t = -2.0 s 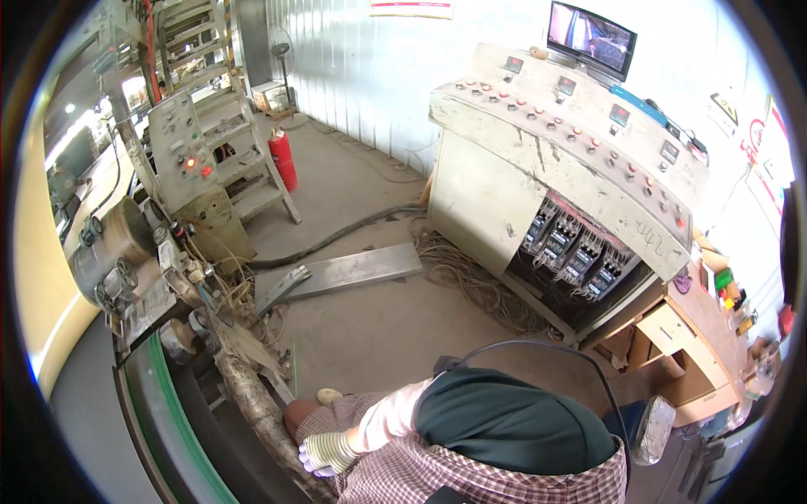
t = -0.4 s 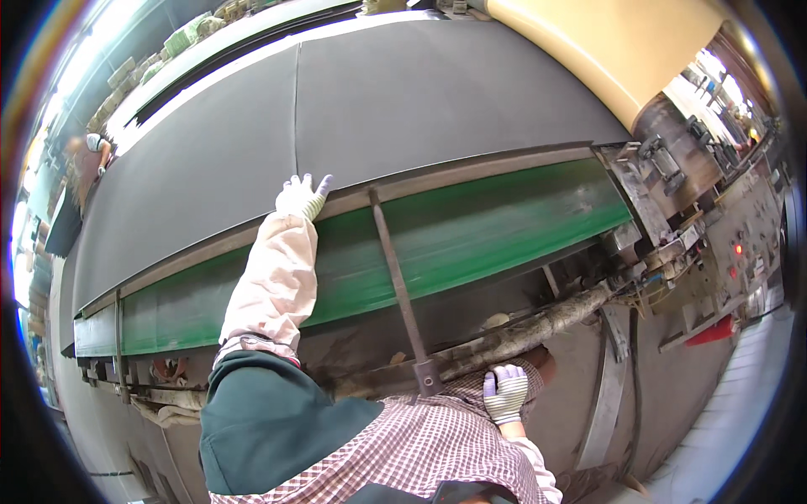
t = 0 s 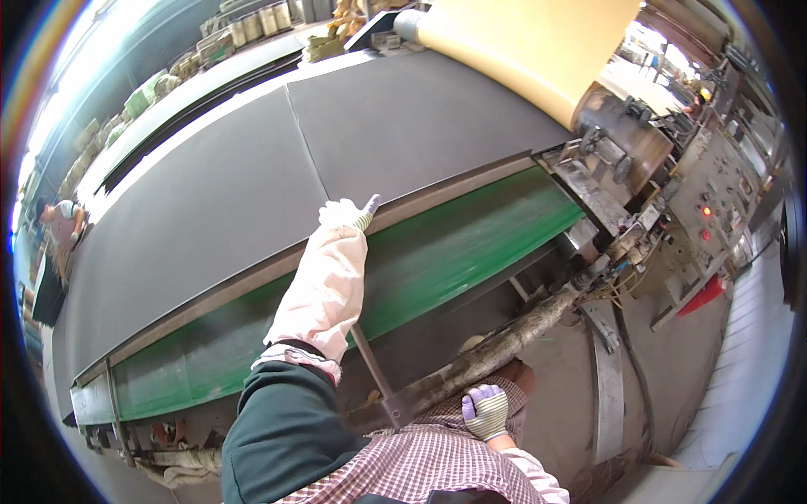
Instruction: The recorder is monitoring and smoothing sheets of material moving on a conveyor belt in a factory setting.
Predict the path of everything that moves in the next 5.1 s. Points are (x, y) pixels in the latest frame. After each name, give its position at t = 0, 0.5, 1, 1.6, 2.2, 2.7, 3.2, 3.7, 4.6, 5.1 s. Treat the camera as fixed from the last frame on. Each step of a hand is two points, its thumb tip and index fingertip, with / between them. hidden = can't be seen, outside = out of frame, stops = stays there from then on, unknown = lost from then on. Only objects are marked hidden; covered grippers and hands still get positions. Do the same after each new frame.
dark gray sheet: (189, 214) (245, 184) (316, 149) (377, 124) (261, 170) (221, 197) (253, 167) (564, 102) stops
dark gray sheet: hidden hidden hidden hidden (69, 310) (69, 310) (118, 262) (175, 228) (270, 168) (341, 142)
left hand: (377, 200)/(344, 208) (233, 249)/(217, 245) (297, 237)/(282, 237) (406, 196)/(390, 193) (240, 262)/(237, 265) (281, 241)/(268, 232) (214, 271)/(202, 271) (306, 228)/(280, 237) (217, 257)/(206, 261) (313, 236)/(294, 237)

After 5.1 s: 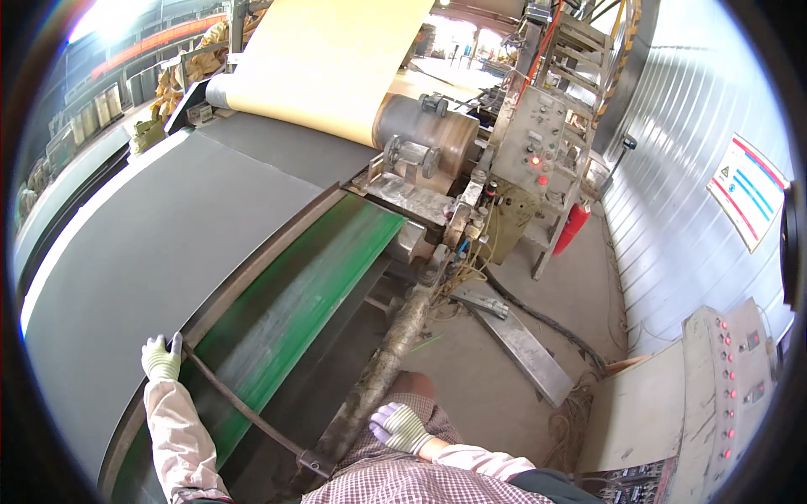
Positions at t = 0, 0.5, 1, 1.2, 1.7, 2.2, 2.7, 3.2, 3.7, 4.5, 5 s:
dark gray sheet: (145, 252) (170, 243) (178, 234) (173, 238) (109, 316) (254, 178) (254, 178) (254, 178) (254, 178) hidden hidden
dark gray sheet: hidden hidden hidden hidden hidden hidden (69, 377) (102, 306) (122, 287) (185, 229) (188, 212)
left hand: (177, 337)/(163, 345) (241, 271)/(226, 277) (118, 384)/(111, 391) (138, 366)/(131, 371) (188, 321)/(180, 324) (119, 397)/(108, 400) (176, 331)/(153, 335) (216, 287)/(202, 280) (144, 358)/(137, 369) (222, 282)/(208, 275) (150, 336)/(143, 341)
right hand: (372, 427)/(374, 420) (376, 427)/(376, 419) (373, 427)/(374, 419) (374, 427)/(374, 418) (383, 420)/(385, 416) (382, 419)/(382, 415) (379, 423)/(381, 419) (376, 427)/(377, 420) (376, 426)/(377, 419) (372, 424)/(375, 419) (385, 416)/(385, 410)

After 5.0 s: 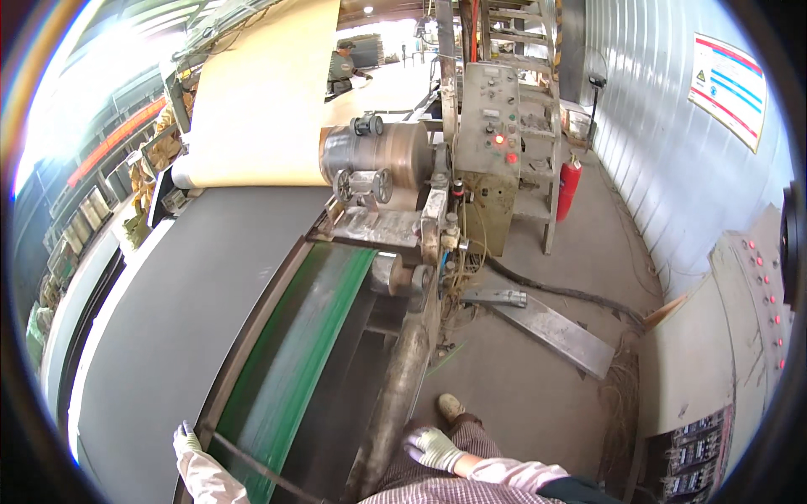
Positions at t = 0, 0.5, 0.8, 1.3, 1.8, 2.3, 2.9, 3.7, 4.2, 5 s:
dark gray sheet: (177, 309) (208, 260) (214, 250) (222, 241) (226, 247) (198, 251) (198, 251) hidden hidden hidden
dark gray sheet: hidden hidden hidden (110, 317) (110, 317) (134, 351) (133, 328) (166, 316) (174, 312) (144, 335)
left hand: (183, 422)/(180, 427) (220, 371)/(215, 376) (229, 355)/(224, 360) (252, 331)/(245, 333) (234, 371)/(230, 375) (195, 419)/(179, 416) (184, 448)/(168, 437) (219, 396)/(195, 380) (197, 429)/(174, 413) (183, 461)/(162, 452)
right hand: (407, 450)/(407, 443) (471, 413)/(473, 409) (479, 380)/(484, 379) (492, 375)/(496, 374) (472, 360)/(474, 360) (366, 374)/(360, 371) (228, 374)/(224, 357) (264, 314)/(263, 297) (253, 317)/(264, 310) (249, 324)/(261, 318)

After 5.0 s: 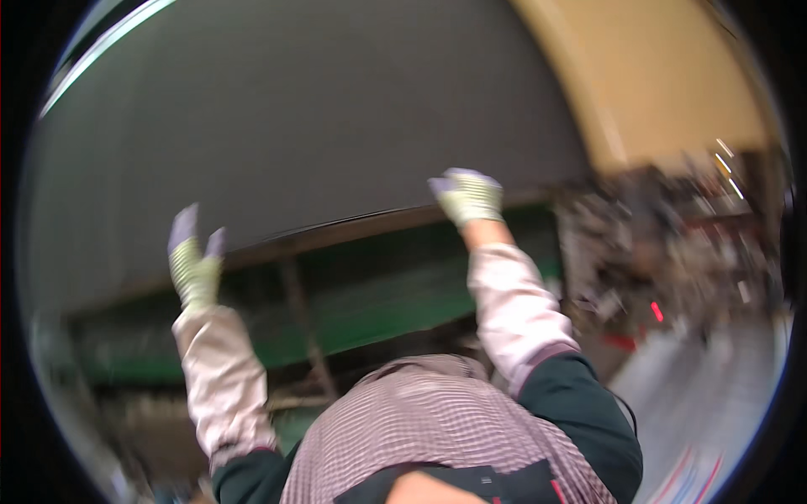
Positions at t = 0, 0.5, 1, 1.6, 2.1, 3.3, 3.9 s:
dark gray sheet: (340, 113) (315, 129) (388, 71) (488, 85) (488, 85) hidden hidden
dark gray sheet: (76, 202) (105, 210) (121, 191) (222, 138) (339, 101) (373, 78) (231, 150)
left hand: (216, 237)/(196, 213) (161, 240)/(138, 227) (196, 225)/(159, 209) (188, 234)/(160, 206) (263, 231)/(247, 176) (224, 211)/(209, 185) (217, 228)/(192, 205)
right hand: (438, 184)/(450, 189) (344, 197)/(347, 176) (328, 212)/(323, 178) (452, 177)/(442, 155) (461, 178)/(469, 156) (420, 269)/(425, 245) (395, 244)/(391, 221)

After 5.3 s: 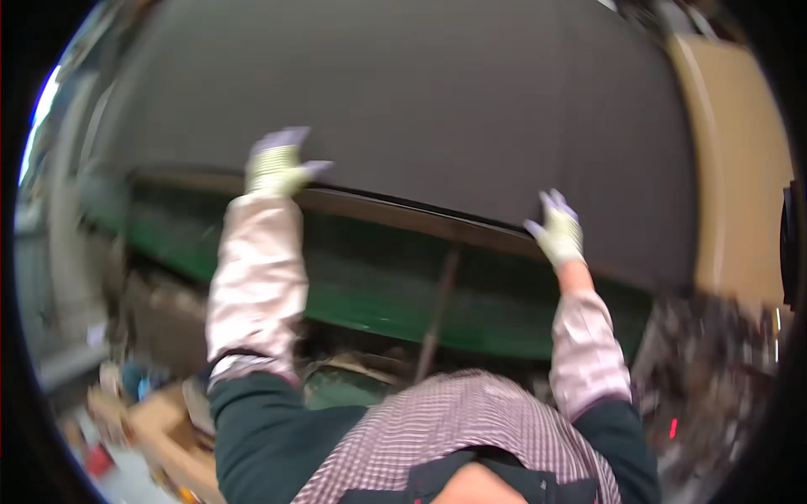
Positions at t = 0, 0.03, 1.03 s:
dark gray sheet: (347, 94) (366, 93) (605, 167)
left hand: (322, 165)/(294, 129) (315, 162)/(288, 126) (425, 205)/(445, 155)
right hand: (529, 226)/(543, 194) (536, 227)/(551, 197) (636, 251)/(648, 239)

